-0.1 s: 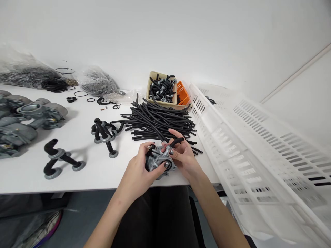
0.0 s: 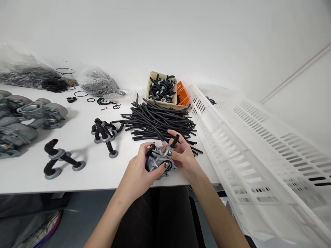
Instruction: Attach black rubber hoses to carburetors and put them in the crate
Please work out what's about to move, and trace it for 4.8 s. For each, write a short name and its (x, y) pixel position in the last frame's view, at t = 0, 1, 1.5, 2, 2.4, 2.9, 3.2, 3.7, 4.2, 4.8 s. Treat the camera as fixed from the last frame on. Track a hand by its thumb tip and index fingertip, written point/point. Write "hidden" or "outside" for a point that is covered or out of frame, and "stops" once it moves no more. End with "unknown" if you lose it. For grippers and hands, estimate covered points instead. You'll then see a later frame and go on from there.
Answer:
grey metal carburetor: (158, 161) (158, 160) (158, 161) (158, 160) (158, 161) (158, 161) (158, 162) (143, 154) (137, 155) (140, 154)
metal cap with black rubber elbow: (174, 143) (174, 143) (174, 142) (174, 142) (173, 143) (174, 143) (174, 144) (140, 128) stops
long black rubber hose: hidden hidden hidden hidden hidden hidden hidden hidden (177, 123) (199, 141)
left hand: (164, 161)/(155, 145) (163, 161)/(155, 145) (163, 161)/(155, 145) (162, 161)/(155, 145) (162, 160)/(155, 145) (163, 160)/(155, 145) (163, 161)/(155, 145) (136, 147)/(137, 141) (121, 135)/(142, 142) (131, 139)/(143, 142)
right hand: (167, 152)/(169, 131) (169, 151)/(170, 131) (169, 150)/(170, 131) (175, 142)/(175, 135) (173, 143)/(173, 139) (175, 143)/(173, 138) (178, 143)/(176, 134) (188, 127)/(184, 124) (175, 120)/(171, 121) (192, 143)/(209, 121)

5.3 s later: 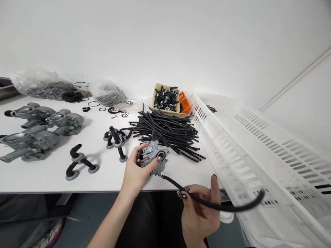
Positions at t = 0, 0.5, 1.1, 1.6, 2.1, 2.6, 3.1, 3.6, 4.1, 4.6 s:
grey metal carburetor: (154, 157) (155, 157) (156, 158) (156, 158) (155, 158) (155, 163) (157, 170) (161, 179) (166, 183) (175, 188)
metal cap with black rubber elbow: (154, 136) (156, 137) (159, 138) (160, 138) (162, 139) (156, 138) (161, 141) (170, 152) (179, 157) (190, 158)
long black rubber hose: (212, 205) (202, 196) (196, 205) (186, 210) (176, 211) (189, 171) (170, 169) (164, 155) (150, 177) (166, 181)
left hand: (160, 155)/(150, 144) (161, 157)/(151, 144) (163, 158)/(152, 145) (162, 158)/(151, 145) (161, 158)/(150, 146) (159, 159)/(151, 148) (155, 163)/(155, 150) (156, 173)/(164, 154) (161, 198)/(172, 159) (142, 168)/(174, 161)
right hand: (188, 189)/(217, 177) (183, 182)/(187, 175) (169, 179)/(168, 192) (166, 179)/(163, 189) (162, 177)/(160, 188) (164, 176)/(172, 179) (160, 180)/(179, 157) (152, 203)/(171, 155) (168, 212)/(180, 145) (190, 220)/(189, 145)

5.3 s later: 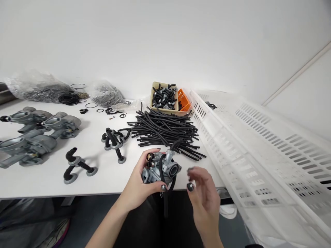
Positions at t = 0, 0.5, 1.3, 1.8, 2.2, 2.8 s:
grey metal carburetor: (160, 170) (158, 168) (158, 169) (158, 167) (157, 169) (151, 175)
metal cap with black rubber elbow: (174, 146) (169, 143) (170, 144) (169, 143) (169, 143) (166, 145)
long black rubber hose: (162, 169) (165, 170) (166, 173) (163, 171) (163, 180) (143, 184)
left hand: (167, 181)/(159, 151) (166, 172)/(155, 152) (161, 165)/(156, 154) (160, 162)/(155, 153) (158, 161)/(155, 154) (142, 154)/(153, 155)
right hand: (186, 183)/(188, 171) (180, 186)/(174, 187) (180, 181)/(172, 186) (164, 176)/(178, 149) (166, 171)/(179, 146) (166, 145)/(164, 141)

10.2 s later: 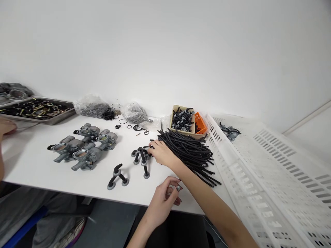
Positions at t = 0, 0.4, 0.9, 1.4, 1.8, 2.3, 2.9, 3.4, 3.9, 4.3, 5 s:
metal cap with black rubber elbow: (149, 153) (154, 150) (155, 137) (141, 145) (140, 146) stops
right hand: (154, 152)/(149, 153) (160, 149)/(152, 151) (154, 138)/(153, 134) (143, 146)/(135, 144) (142, 147)/(134, 146) (142, 147)/(135, 145) (142, 147)/(135, 146) (142, 147)/(135, 146) (142, 148)/(136, 148) (143, 149)/(136, 148) (146, 148)/(137, 148)

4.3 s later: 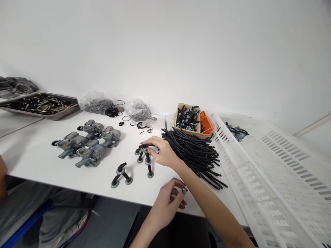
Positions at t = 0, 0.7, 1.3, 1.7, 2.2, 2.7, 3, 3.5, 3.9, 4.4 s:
metal cap with black rubber elbow: (147, 156) (147, 156) (147, 156) (147, 156) (147, 156) (147, 156) (147, 156) (147, 156) (147, 156) (143, 171)
left hand: (184, 188)/(185, 190) (184, 188)/(186, 190) (183, 188)/(185, 190) (184, 188)/(185, 190) (184, 188)/(185, 190) (184, 189)/(185, 190) (183, 189)/(185, 190) (182, 189)/(185, 190) (178, 192)/(181, 196) (148, 180)/(146, 178)
right hand: (148, 147)/(141, 146) (150, 147)/(142, 147) (150, 148)/(143, 147) (149, 148)/(143, 146) (149, 147)/(144, 145) (149, 148)/(143, 145) (151, 147)/(144, 148) (157, 151)/(152, 151) (159, 159)/(154, 158) (157, 165)/(156, 164)

